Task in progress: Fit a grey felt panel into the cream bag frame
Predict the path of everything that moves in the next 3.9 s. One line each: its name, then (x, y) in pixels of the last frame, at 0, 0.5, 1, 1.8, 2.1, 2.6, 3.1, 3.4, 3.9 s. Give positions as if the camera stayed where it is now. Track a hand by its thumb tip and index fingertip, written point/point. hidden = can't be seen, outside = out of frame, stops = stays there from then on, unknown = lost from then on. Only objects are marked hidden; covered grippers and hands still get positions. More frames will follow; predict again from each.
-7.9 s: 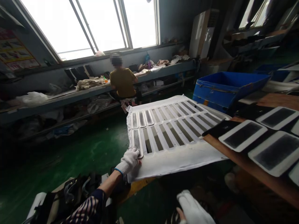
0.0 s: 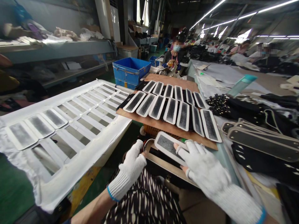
black bag with cream frame: (169, 166) (169, 164) (171, 166) (171, 168) (171, 167) (172, 166) (177, 167) (179, 167) (179, 168)
grey felt panel with black lining: (178, 152) (177, 153) (176, 153) (173, 162) (173, 158) (173, 163) (178, 163) stops
left hand: (146, 151)/(142, 142) (146, 151)/(146, 145) (149, 151)/(144, 143) (142, 153)/(146, 152) (141, 155)/(146, 157) (143, 153)/(145, 156) (140, 153)/(145, 155) (142, 153)/(144, 156) (140, 151)/(143, 149)
right hand: (184, 165)/(173, 149) (184, 166)/(173, 151) (185, 165)/(172, 151) (177, 180)/(167, 156) (172, 174)/(167, 152) (175, 179)/(167, 160) (169, 161)/(167, 161) (168, 156)/(162, 156) (161, 164)/(149, 154)

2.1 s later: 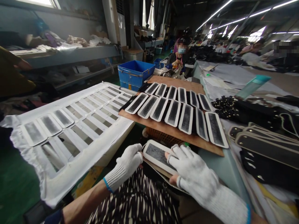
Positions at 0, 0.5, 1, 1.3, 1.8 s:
black bag with cream frame: (169, 170) (170, 170) (176, 171) (178, 171) (178, 172)
grey felt panel with black lining: (172, 162) (172, 167) (177, 168) stops
left hand: (139, 157)/(144, 159) (141, 155)/(143, 158) (138, 155)/(143, 157) (140, 154)/(142, 158) (139, 153)/(142, 151)
right hand: (171, 179)/(166, 155) (173, 184)/(166, 164) (168, 164)/(165, 165) (167, 159)/(161, 159) (159, 167)/(148, 157)

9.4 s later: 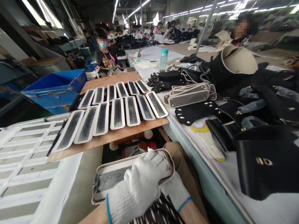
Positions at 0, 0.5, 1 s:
left hand: (154, 174)/(167, 167) (156, 178)/(165, 171) (153, 174)/(162, 172)

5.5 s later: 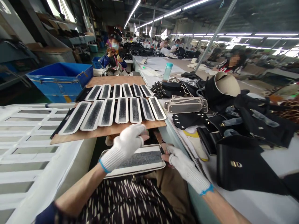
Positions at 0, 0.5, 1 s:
left hand: (146, 136)/(144, 137) (102, 156)/(98, 162) (98, 162)/(94, 168)
right hand: (162, 157)/(167, 158) (160, 154)/(167, 155) (165, 156)/(166, 148)

